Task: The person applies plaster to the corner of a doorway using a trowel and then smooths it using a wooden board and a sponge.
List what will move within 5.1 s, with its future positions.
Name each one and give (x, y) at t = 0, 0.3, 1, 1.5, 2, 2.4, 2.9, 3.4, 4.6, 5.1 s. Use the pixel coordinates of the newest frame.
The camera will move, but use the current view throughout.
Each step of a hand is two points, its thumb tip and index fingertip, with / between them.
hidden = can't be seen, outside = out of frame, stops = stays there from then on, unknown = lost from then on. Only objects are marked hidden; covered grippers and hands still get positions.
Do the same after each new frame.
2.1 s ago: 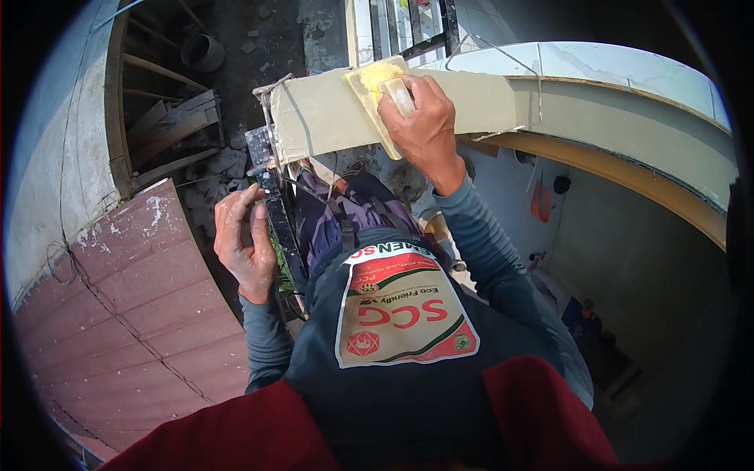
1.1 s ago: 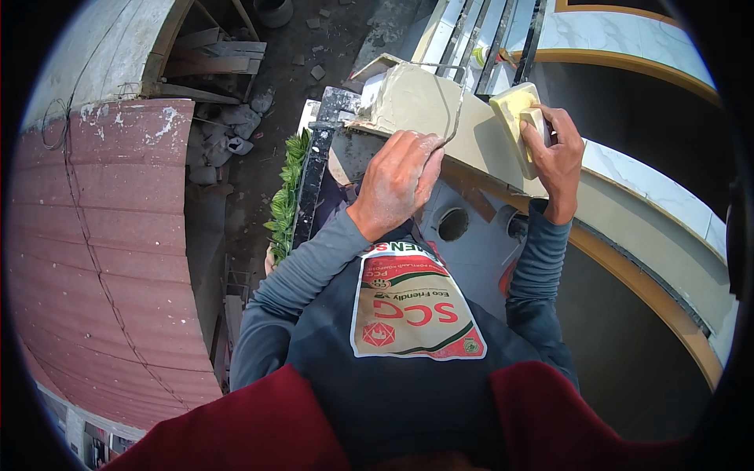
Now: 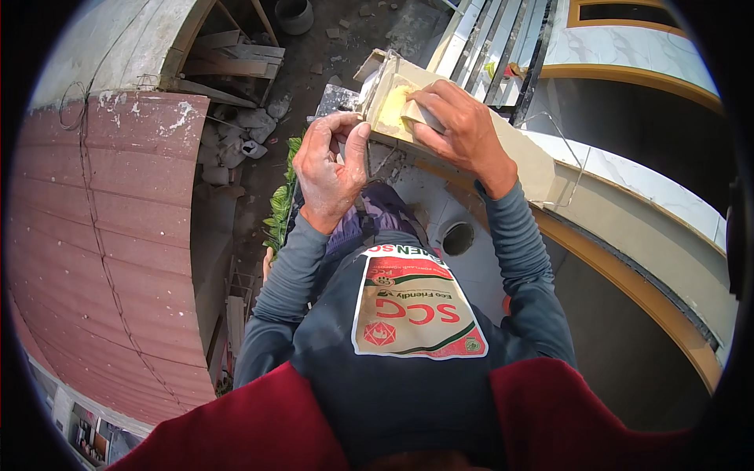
yellow sponge float with handle: (398, 106) (384, 102) (387, 80) (432, 115) (514, 156) (494, 155) (519, 140) (520, 151) (486, 132) (381, 115)
bent steel rod clamp: (373, 94) (370, 109) (391, 101) (459, 122) (391, 89) (409, 79) stops
left hand: (364, 127)/(352, 118) (348, 143)/(339, 131) (406, 157)/(404, 144) (403, 165)/(392, 152) (390, 146)/(374, 138) (359, 140)/(336, 135) (341, 142)/(320, 134) (324, 140)/(305, 129) (311, 117)/(298, 105) unknown
right hand: (421, 121)/(420, 96) (410, 122)/(407, 96) (413, 101)/(414, 73) (447, 130)/(452, 103) (517, 158)/(532, 149) (496, 151)/(509, 146) (516, 132)/(529, 134) (517, 145)/(531, 147) (477, 129)/(493, 127) (396, 131)/(407, 114)

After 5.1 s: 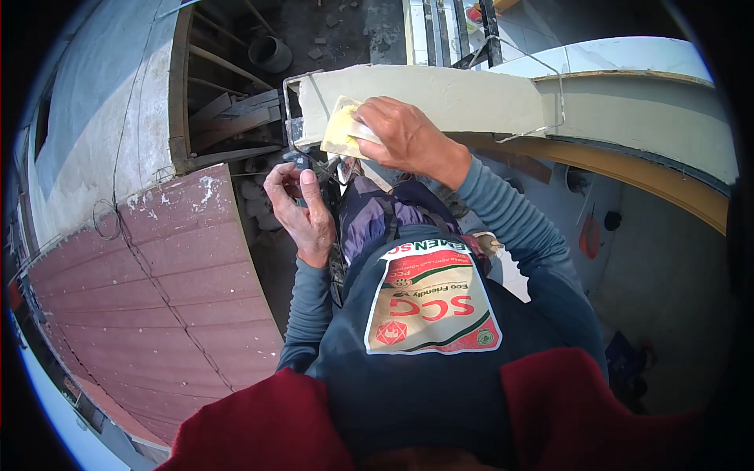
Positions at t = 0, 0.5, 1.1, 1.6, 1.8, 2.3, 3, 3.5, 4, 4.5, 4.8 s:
yellow sponge float with handle: (350, 127) (388, 110) (403, 149) (517, 177) (494, 134) (509, 114) (509, 101) (522, 101) (542, 138) (475, 118) (497, 108)
bent steel rod clamp: (561, 97) (561, 97) (561, 97) (529, 95) (440, 76) (427, 84) stops
right hand: (370, 134)/(372, 114) (402, 116)/(413, 99) (415, 161)/(428, 146) (519, 179)/(534, 172) (501, 137)/(517, 124) (516, 124)/(524, 110) (516, 111)/(527, 96) (527, 111)/(539, 96) (552, 145)/(568, 132) (483, 129)/(489, 114) (505, 119)/(515, 105)

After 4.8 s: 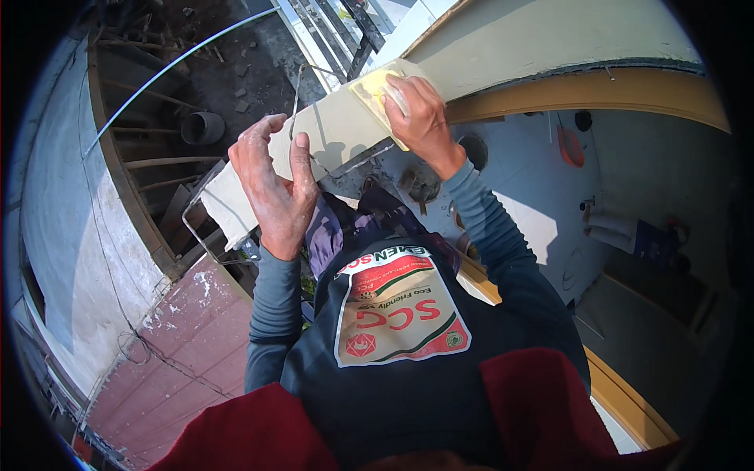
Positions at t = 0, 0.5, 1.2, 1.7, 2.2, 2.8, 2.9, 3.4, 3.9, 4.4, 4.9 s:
yellow sponge float with handle: (382, 97) (412, 109) (360, 95) (410, 107) (359, 84) (433, 150) (430, 151) (419, 150) (408, 134) (413, 122) (425, 131)
left hand: (302, 137)/(282, 123) (293, 149)/(271, 136) (283, 168)/(259, 157) (287, 167)/(263, 154) (297, 164)/(273, 147) (280, 92)/(292, 67) (280, 95)/(291, 69) (308, 86)/(321, 55) (318, 102)/(348, 53) (311, 115)/(337, 60) (361, 101)/(379, 41)
right hand: (395, 101)/(396, 83) (418, 113)/(418, 95) (383, 105)/(382, 86) (408, 115)/(408, 97) (372, 96)/(371, 76) (440, 148)/(449, 128) (437, 149)/(447, 128) (428, 146)/(435, 126) (415, 132)/(423, 110) (421, 116)/(428, 96) (439, 128)/(447, 108)

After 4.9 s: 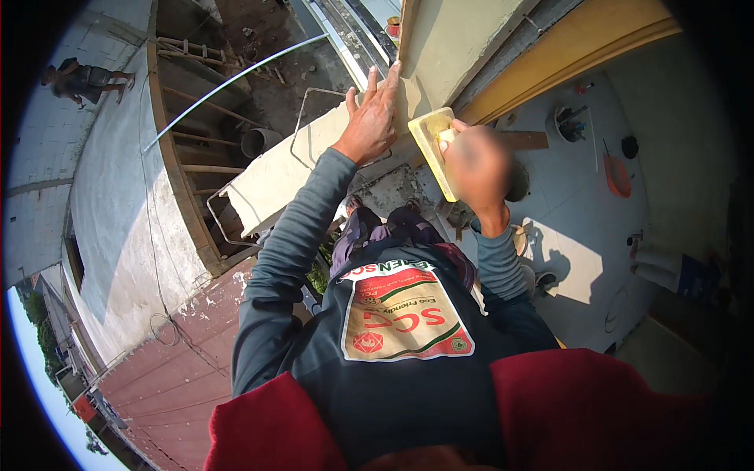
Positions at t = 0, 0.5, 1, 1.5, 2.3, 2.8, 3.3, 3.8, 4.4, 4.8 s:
yellow sponge float with handle: (436, 147) (443, 164) (434, 160) (433, 165) (443, 171) stops
left hand: (385, 121)/(395, 65) (393, 122)/(406, 68) (399, 119)/(405, 83) (385, 120)/(390, 81) (384, 132)/(387, 102) (387, 119)/(391, 93) (383, 122)/(388, 90) (365, 139)/(360, 103) (362, 90)/(355, 63) (363, 99)/(362, 70)
right hand: (448, 143)/(456, 124) (449, 157)/(456, 138) (445, 159)/(451, 139) (444, 162)/(453, 142) (451, 166)/(458, 147) stops

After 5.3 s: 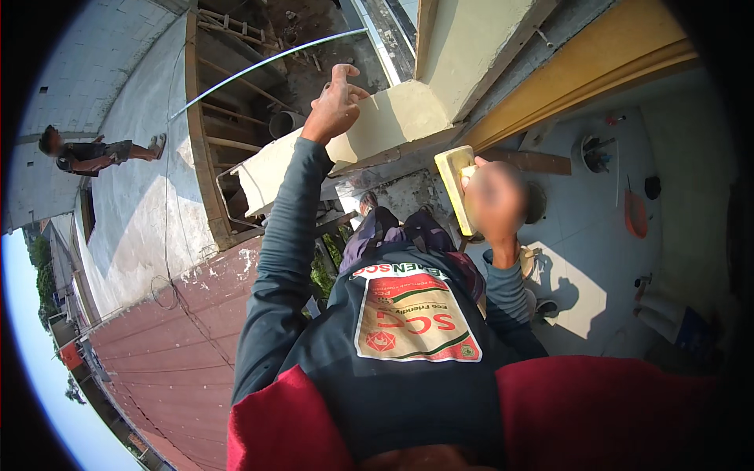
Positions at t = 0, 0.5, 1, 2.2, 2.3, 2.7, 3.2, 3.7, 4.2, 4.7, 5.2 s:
yellow sponge float with handle: (456, 186) (461, 188) (456, 185) (465, 174) (463, 174) (470, 178) (471, 180) (471, 182) (459, 185) (461, 191) (468, 190)
left hand: (348, 101)/(353, 72) (359, 97)/(363, 69) (357, 113)/(362, 79) (406, 142)/(398, 86) (408, 139)/(397, 83) (412, 129)/(402, 79) (416, 135)/(409, 85) (411, 137)/(411, 85) (401, 137)/(400, 84) (404, 112)/(403, 61) (423, 124)/(425, 72)
right hand: (469, 179)/(478, 161) (468, 178)/(476, 161) (467, 177)/(476, 160) (468, 164)/(473, 146) (467, 164)/(472, 145) (473, 168)/(479, 148) (473, 170)/(478, 153) (473, 172)/(479, 154) (470, 178)/(477, 160) (472, 183)/(480, 166) (479, 183)/(486, 166)

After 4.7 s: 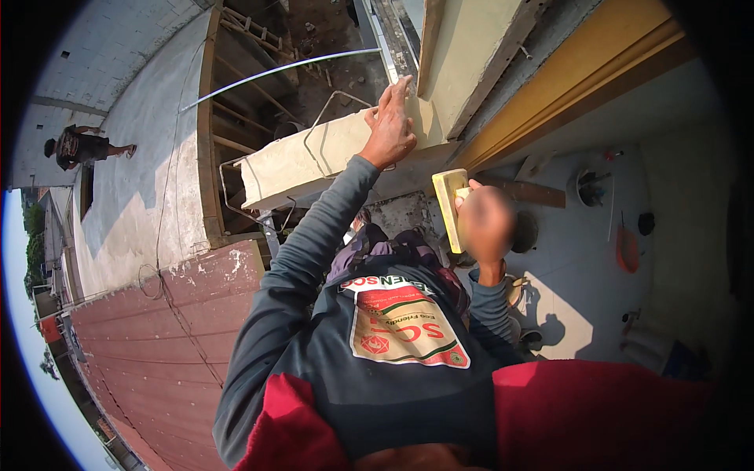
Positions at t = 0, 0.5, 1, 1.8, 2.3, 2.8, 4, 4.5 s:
yellow sponge float with handle: (451, 206) (458, 206) (465, 202) (463, 201) (464, 201) (460, 195) (472, 186) (448, 180)
left hand: (403, 127)/(407, 78) (420, 141)/(427, 90) (438, 138)/(431, 91) (445, 141)/(442, 97) (442, 128)/(445, 104) (444, 124)/(446, 107) (437, 131)/(443, 112) (365, 150)/(369, 116)
right hand: (462, 199)/(471, 184) (470, 200)/(478, 185) (469, 193)/(475, 177) (466, 192)/(473, 174) (469, 191)/(475, 175) (465, 186)/(470, 169) (477, 175)/(486, 159) (453, 171)/(466, 151)

